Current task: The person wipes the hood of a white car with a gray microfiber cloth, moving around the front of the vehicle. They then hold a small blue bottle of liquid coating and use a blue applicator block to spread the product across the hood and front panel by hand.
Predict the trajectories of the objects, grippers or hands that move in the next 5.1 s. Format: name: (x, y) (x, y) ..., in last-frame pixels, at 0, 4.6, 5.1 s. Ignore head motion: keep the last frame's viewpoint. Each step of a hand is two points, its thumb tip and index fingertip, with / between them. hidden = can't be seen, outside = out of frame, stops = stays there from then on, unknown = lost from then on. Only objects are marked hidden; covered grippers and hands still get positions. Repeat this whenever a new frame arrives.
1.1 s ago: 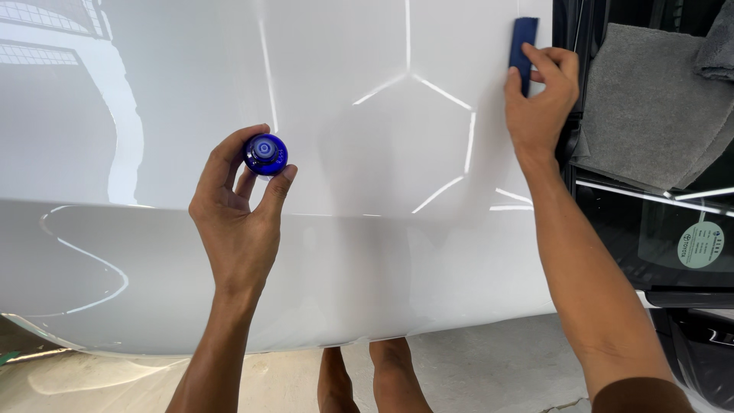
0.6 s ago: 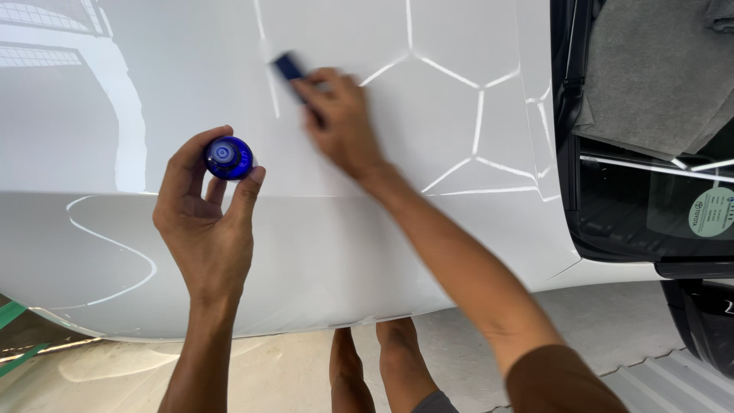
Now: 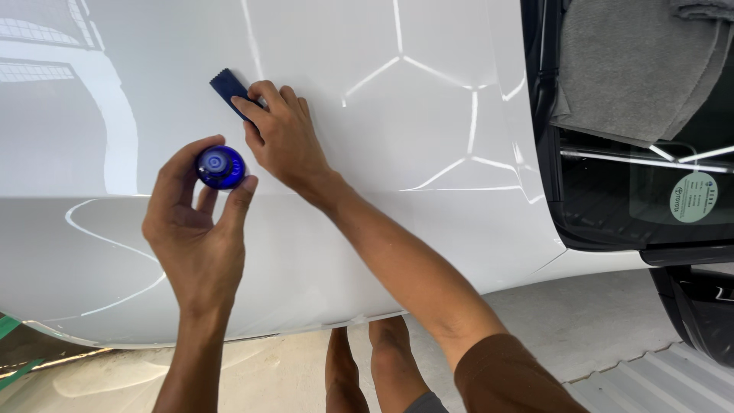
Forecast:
small blue glass bottle: (220, 168) (116, 171) (146, 154)
dark blue cloth-wrapped applicator block: (237, 98) (236, 21) (292, 0)
left hand: (254, 181)/(222, 142) (143, 182)/(110, 148) (173, 168)/(139, 129)
right hand: (260, 125)/(248, 101) (255, 56)/(240, 51) unknown

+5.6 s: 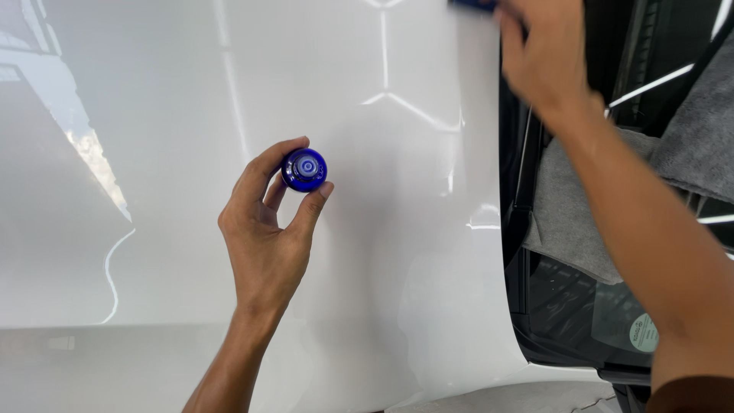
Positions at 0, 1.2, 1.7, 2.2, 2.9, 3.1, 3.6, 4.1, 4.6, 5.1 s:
small blue glass bottle: (304, 170) (166, 246) (183, 254) (163, 283) (147, 336) (149, 347) (131, 402) outside outside outside
dark blue cloth-wrapped applicator block: (479, 5) hidden hidden hidden (133, 108) (360, 104) (149, 178) (351, 191) (427, 213) (181, 253)
left hand: (327, 189)/(306, 147) (198, 254)/(161, 221) (215, 266)/(177, 230) (196, 290)/(156, 255) (183, 342)/(141, 311) (184, 353)/(144, 324) (170, 406)/(124, 378) outside outside outside

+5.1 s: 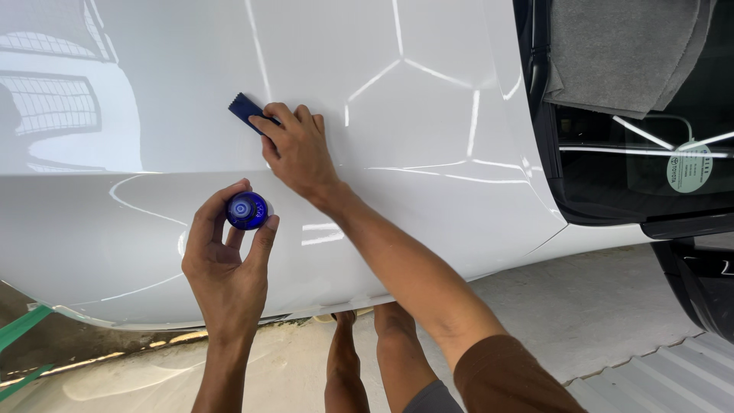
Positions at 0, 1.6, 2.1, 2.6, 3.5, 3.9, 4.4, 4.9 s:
small blue glass bottle: (247, 210) (221, 139) (251, 98) (263, 81) (298, 53) (300, 50) (296, 57) (281, 72)
dark blue cloth-wrapped applicator block: (255, 117) (238, 45) outside (315, 14) (402, 87) (413, 54) (428, 11) outside
left hand: (274, 220)/(244, 186) (242, 143)/(210, 116) (271, 106)/(246, 75) (284, 89)/(261, 57) (316, 66)/(298, 29) (316, 67)/(299, 29) (312, 71)/(294, 35) (299, 83)/(278, 51)
right hand: (272, 142)/(259, 120) (267, 48)/(245, 40) outside outside (415, 74)/(399, 72) outside (458, 18)/(445, 15) outside

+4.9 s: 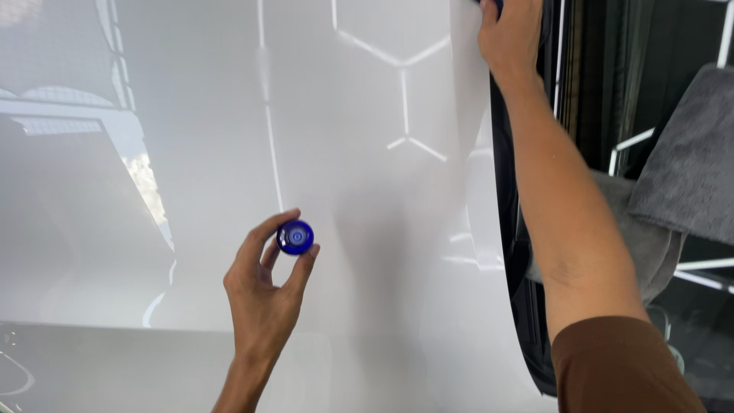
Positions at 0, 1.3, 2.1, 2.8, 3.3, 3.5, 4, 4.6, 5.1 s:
small blue glass bottle: (295, 236) (292, 298) (314, 326) (304, 328) (260, 392) outside outside outside outside
dark blue cloth-wrapped applicator block: (493, 5) outside hidden (367, 276) (362, 336) (337, 368) (340, 406) (332, 383) (339, 353)
left hand: (313, 248)/(295, 214) (308, 305)/(289, 281) (331, 332)/(310, 309) (321, 335)/(304, 305) (284, 393)/(268, 363) outside/(240, 397) outside outside (244, 410)/(222, 388)
right hand: (489, 1)/outside outside unknown

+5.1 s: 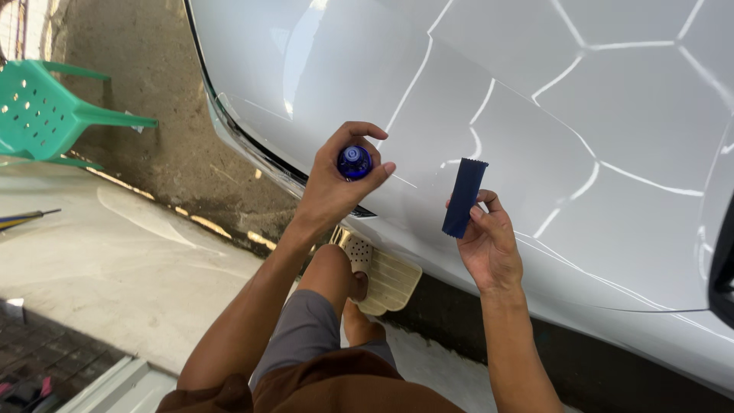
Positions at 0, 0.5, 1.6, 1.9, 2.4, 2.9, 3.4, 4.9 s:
small blue glass bottle: (354, 162) (404, 292) (296, 251) (253, 228) (212, 184) (146, 106) (139, 39) outside
dark blue cloth-wrapped applicator block: (463, 198) (431, 325) (310, 277) (268, 261) (232, 215) (179, 109) (168, 77) outside
left hand: (389, 171)/(382, 143) (411, 337)/(455, 284) (303, 284)/(313, 265) (262, 260)/(271, 247) (226, 206)/(231, 202) (172, 116)/(179, 105) (148, 60)/(155, 60) outside
right hand: (475, 211)/(476, 195) (453, 335)/(422, 323) (305, 292)/(316, 303) (274, 274)/(287, 280) (234, 228)/(251, 233) (170, 121)/(181, 113) (181, 78)/(190, 74) outside

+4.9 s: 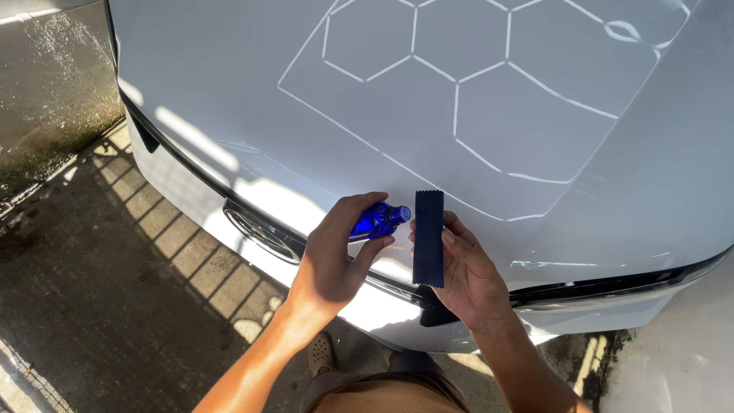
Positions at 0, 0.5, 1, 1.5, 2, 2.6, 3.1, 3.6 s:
small blue glass bottle: (375, 221) (333, 214) (326, 216) (356, 190) (416, 196) (459, 81) (466, 26) outside
dark blue cloth-wrapped applicator block: (429, 237) (372, 249) (380, 235) (394, 242) (450, 216) (676, 59) (641, 36) (637, 36)
left hand: (394, 241)/(385, 195) (320, 231)/(340, 191) (333, 242)/(352, 205) (353, 214)/(380, 178) (416, 215)/(432, 181) (468, 92)/(468, 70) (478, 36)/(472, 15) (440, 3)/outside
right hand: (449, 233)/(434, 215) (387, 248)/(382, 228) (396, 234)/(391, 218) (411, 240)/(406, 223) (470, 214)/(456, 199) (677, 59)/(683, 51) (640, 47)/(644, 34) (634, 45)/(636, 35)

